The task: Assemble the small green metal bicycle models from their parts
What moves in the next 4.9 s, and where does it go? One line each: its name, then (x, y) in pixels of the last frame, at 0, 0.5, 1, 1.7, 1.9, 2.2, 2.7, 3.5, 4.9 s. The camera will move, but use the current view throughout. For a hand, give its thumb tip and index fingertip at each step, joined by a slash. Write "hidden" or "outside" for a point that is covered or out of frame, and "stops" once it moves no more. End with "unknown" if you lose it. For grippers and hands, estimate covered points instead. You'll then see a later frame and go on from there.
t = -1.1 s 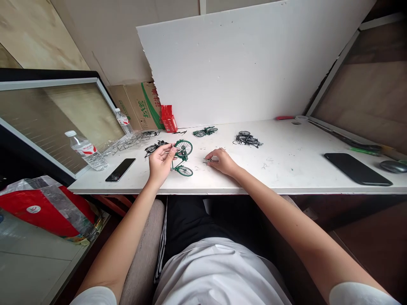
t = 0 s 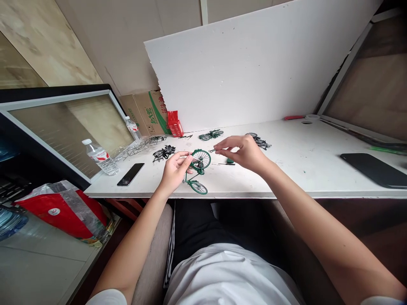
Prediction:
small green bicycle model: (197, 170) (197, 169) (196, 171) (196, 170) (196, 170) (196, 170) (197, 173) (198, 176) (196, 179)
small black bicycle stand: (213, 151) (206, 155) (202, 156) (202, 157) (201, 156) (201, 156) (202, 158) (202, 160) (202, 163)
right hand: (215, 152)/(214, 151) (214, 156)/(209, 159) (212, 157)/(207, 157) (212, 157)/(208, 156) (211, 158)/(209, 156) (212, 158)/(210, 156) (213, 154)/(211, 157) (212, 156)/(214, 158) (213, 156)/(210, 161)

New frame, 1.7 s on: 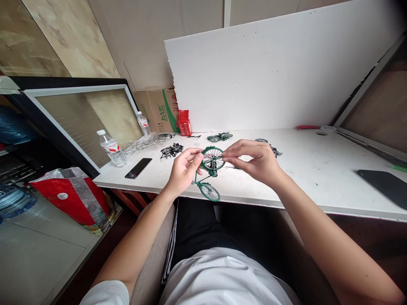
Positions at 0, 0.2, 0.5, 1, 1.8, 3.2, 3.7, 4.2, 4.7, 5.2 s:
small green bicycle model: (209, 171) (209, 171) (209, 171) (211, 173) (211, 177) (208, 180) (209, 181) (208, 176) stops
left hand: (204, 154)/(204, 152) (204, 155)/(204, 152) (205, 156)/(203, 154) (205, 156)/(203, 157) (204, 157)/(203, 158) (207, 157)/(204, 162) (207, 157)/(205, 163) (205, 155)/(202, 159) stops
right hand: (226, 159)/(222, 158) (226, 161)/(223, 158) (227, 160)/(225, 158) (228, 157)/(226, 160) (228, 158)/(229, 161) (228, 158)/(225, 163) (232, 156)/(227, 165) (234, 157)/(226, 167) stops

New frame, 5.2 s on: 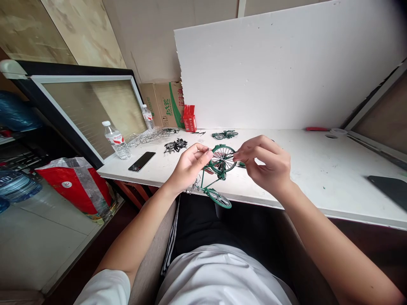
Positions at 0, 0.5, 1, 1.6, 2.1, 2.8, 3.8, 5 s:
small green bicycle model: (217, 174) (217, 167) (218, 167) (222, 166) (216, 162) (217, 162) (222, 164) (223, 163)
small black bicycle stand: (230, 158) (229, 157) hidden hidden hidden (232, 156) (238, 163) (238, 167)
left hand: (214, 151)/(210, 155) (213, 154)/(208, 151) (214, 154)/(210, 150) (226, 166)/(209, 145) (225, 170)/(213, 149) (223, 171)/(217, 152) (218, 173)/(225, 169) (217, 172)/(225, 165)
right hand: (246, 153)/(236, 163) (234, 158)/(233, 156) (231, 163)/(232, 159) (231, 164)/(231, 162) (229, 165)/(226, 161) (228, 167)/(234, 155) (231, 178)/(227, 159) (226, 181)/(224, 154)

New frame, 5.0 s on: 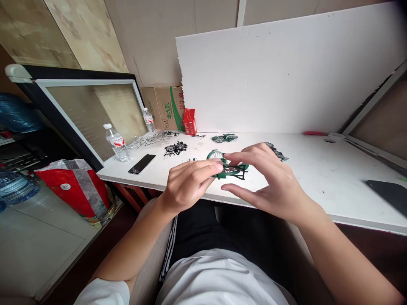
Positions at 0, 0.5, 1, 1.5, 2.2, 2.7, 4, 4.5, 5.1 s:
left hand: (217, 176)/(225, 169) (219, 174)/(225, 165) (221, 178)/(225, 172) (220, 175)/(227, 172) (220, 173)/(218, 166) (219, 171)/(218, 166) (223, 169)/(216, 154) (223, 166)/(215, 154) (218, 158)/(211, 149)
right hand: (226, 185)/(224, 158) (229, 176)/(224, 166) (230, 176)/(226, 167) (231, 175)/(230, 167) (231, 169)/(233, 162) (231, 169)/(233, 162) (231, 167)/(237, 160) (230, 163)/(232, 162) (230, 159)/(234, 149)

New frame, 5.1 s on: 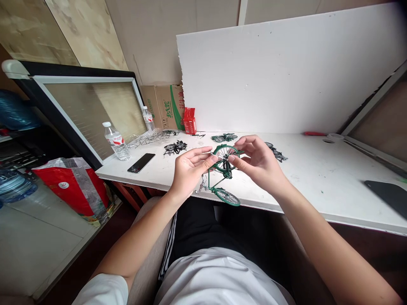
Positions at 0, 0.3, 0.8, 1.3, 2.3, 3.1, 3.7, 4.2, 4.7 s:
small green bicycle model: (221, 173) (221, 174) (225, 177) (224, 177) (220, 167) (219, 164) stops
left hand: (219, 157)/(212, 148) (218, 156)/(211, 146) (223, 160)/(217, 151) (225, 164)/(219, 152) (215, 157)/(209, 147) (220, 167)/(217, 154) (225, 171)/(221, 155) (222, 170)/(219, 155) (220, 167)/(217, 156)
right hand: (230, 158)/(235, 148) (229, 160)/(225, 156) (225, 163)/(225, 162) (225, 165)/(226, 164) (229, 165)/(233, 141) (230, 168)/(231, 160) (227, 168)/(225, 160) stops

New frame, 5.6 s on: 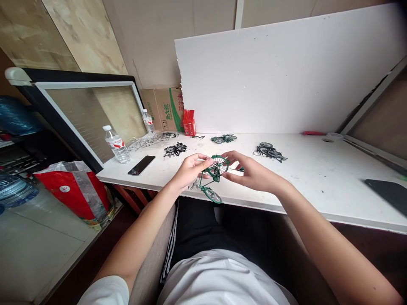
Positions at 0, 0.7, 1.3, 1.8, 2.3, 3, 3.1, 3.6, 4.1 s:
small green bicycle model: (212, 175) (198, 160) (202, 162) (211, 170) (208, 173) (210, 172) (210, 172) (211, 170) (207, 168)
left hand: (215, 159)/(211, 161) (198, 146)/(198, 147) (198, 148)/(199, 149) (209, 155)/(208, 156) (207, 159)/(205, 161) (208, 160)/(206, 162) (208, 160)/(207, 162) (205, 159)/(202, 163) (198, 158)/(196, 164)
right hand: (224, 175)/(220, 160) (232, 169)/(225, 168) (222, 173)/(221, 175) (224, 173)/(225, 176) (226, 174)/(222, 177) (226, 166)/(223, 166) (226, 165)/(223, 165) (223, 162)/(224, 164) (228, 156)/(230, 159)

